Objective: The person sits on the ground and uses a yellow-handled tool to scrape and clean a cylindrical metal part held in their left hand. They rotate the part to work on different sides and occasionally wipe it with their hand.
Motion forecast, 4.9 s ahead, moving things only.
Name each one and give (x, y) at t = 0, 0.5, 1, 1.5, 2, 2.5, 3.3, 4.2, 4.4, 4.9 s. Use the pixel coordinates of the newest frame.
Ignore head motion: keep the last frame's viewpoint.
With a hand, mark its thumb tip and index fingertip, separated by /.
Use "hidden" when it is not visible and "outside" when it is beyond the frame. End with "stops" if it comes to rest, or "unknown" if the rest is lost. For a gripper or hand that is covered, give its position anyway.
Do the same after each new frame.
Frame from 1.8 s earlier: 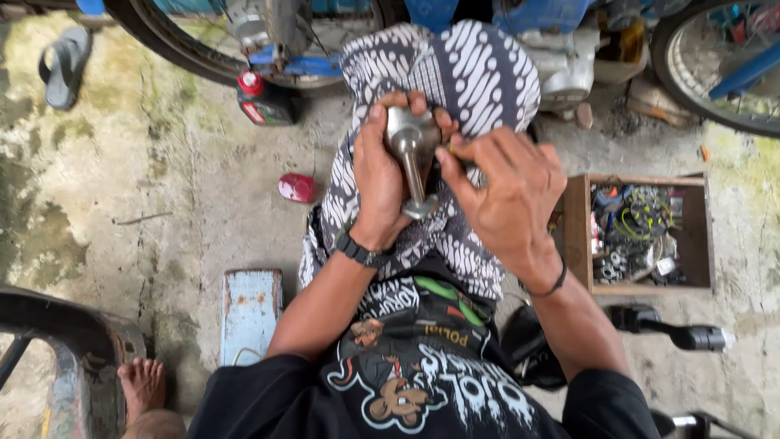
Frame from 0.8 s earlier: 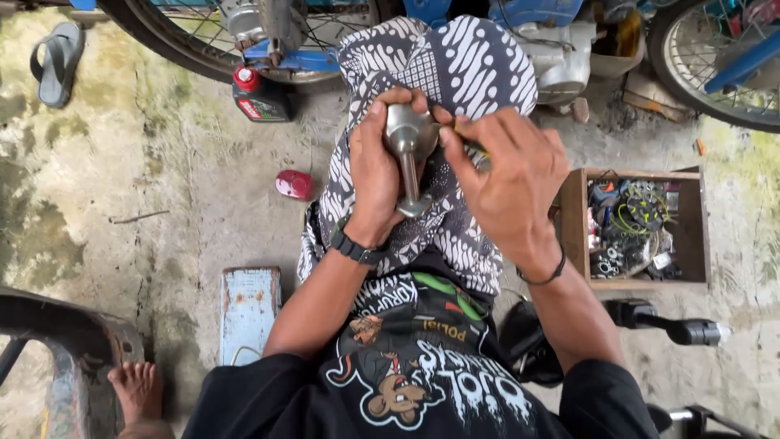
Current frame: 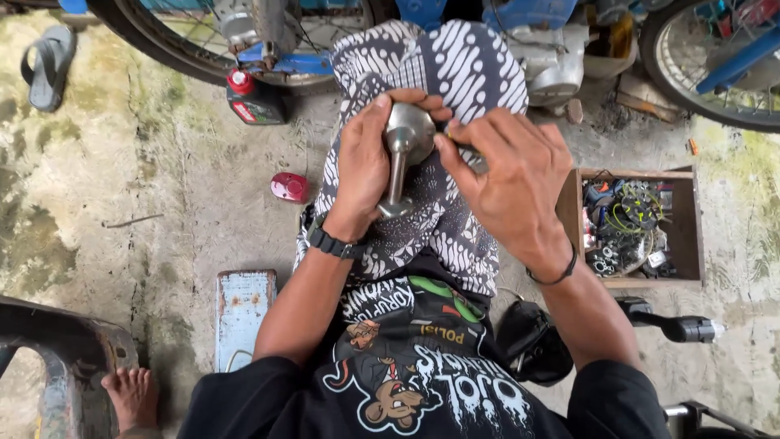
bell-shaped silver metal part with stem: (406, 140) (408, 136) (419, 143) (415, 141) (401, 147) (400, 187) (394, 199) (404, 187) (405, 188) (407, 199)
yellow-handled utility knife: (456, 127) (459, 132) (459, 125) (456, 125) (474, 155) (459, 177) (457, 179) (463, 172) (453, 174) (464, 181)
left hand: (385, 97)/(423, 97) (398, 88)/(438, 94) (413, 96)/(451, 106) (407, 99)/(443, 103) (352, 113)/(408, 102) (335, 171)/(419, 111) (342, 214)/(410, 146) (362, 174)/(422, 152) (370, 185)/(421, 150) (378, 205)/(418, 167)
right hand: (436, 137)/(460, 142) (430, 139)/(451, 133) (449, 125)/(467, 124) (441, 130)/(463, 129) (446, 141)/(449, 129) (440, 168)/(429, 146) (421, 174)/(438, 165) (430, 162)/(444, 154) (427, 183)/(448, 174) (429, 171)/(449, 175)

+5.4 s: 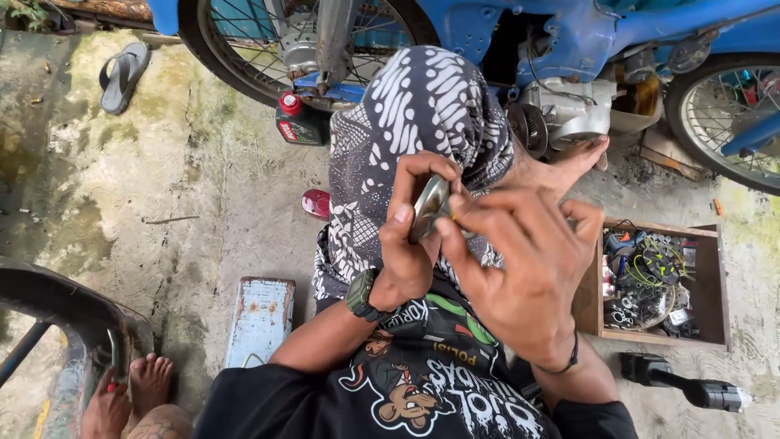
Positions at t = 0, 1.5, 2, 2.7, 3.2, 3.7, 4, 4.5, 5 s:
bell-shaped silver metal part with stem: (430, 210) (440, 223) (440, 223) (450, 230) (440, 211) (433, 201) (425, 207) (422, 210) (416, 213)
yellow-handled utility knife: (464, 221) (529, 219) (533, 226) (544, 216) (554, 194) (534, 194) (492, 232) (473, 222) (467, 226)
left hand: (408, 207)/(447, 183) (419, 237)/(457, 203) (422, 237)/(462, 200) (422, 236)/(463, 203) (407, 196)/(457, 178) (461, 218)/(456, 165) (432, 220)/(443, 178) (446, 231)/(441, 181) (430, 232)/(434, 192)
right hand: (435, 218)/(452, 213) (455, 216)/(479, 207) (451, 232)/(482, 222) (470, 202)/(489, 199) (515, 184)/(531, 174) (519, 204)/(509, 160) (470, 240)/(467, 199) (455, 224)/(454, 196) (450, 230)/(449, 198)

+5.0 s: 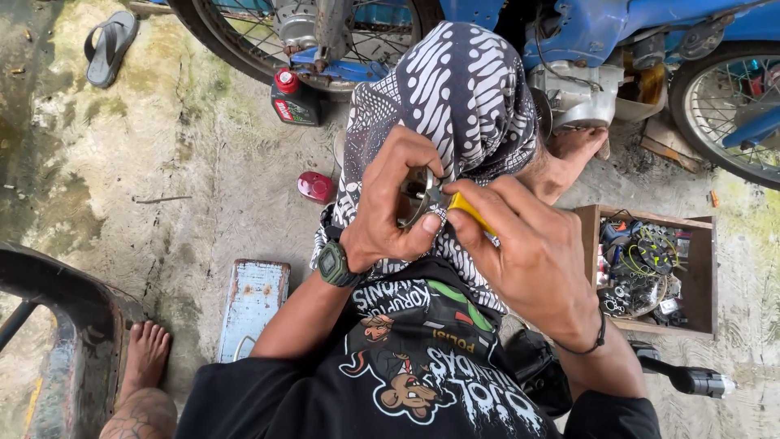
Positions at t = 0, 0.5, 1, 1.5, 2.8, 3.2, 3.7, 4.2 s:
bell-shaped silver metal part with stem: (418, 198) (411, 182) (414, 182) (415, 190) (421, 186) (420, 185) (416, 184) (418, 178)
yellow-handled utility knife: (470, 212) (480, 196) (483, 195) (466, 174) hidden hidden hidden hidden
left hand: (433, 217)/(437, 176) (387, 206)/(435, 159) (383, 187)/(437, 161) (384, 193)/(441, 170) (394, 191)/(441, 171) (394, 184)/(440, 166) (388, 190)/(439, 166) (387, 184)/(440, 162)
right hand: (453, 215)/(452, 183) (469, 201)/(457, 171) (456, 189)/(457, 177) (455, 178)/(463, 165) (446, 172)/(466, 174) (441, 167)/(457, 168) (427, 182)/(450, 182) (440, 169)/(463, 168)

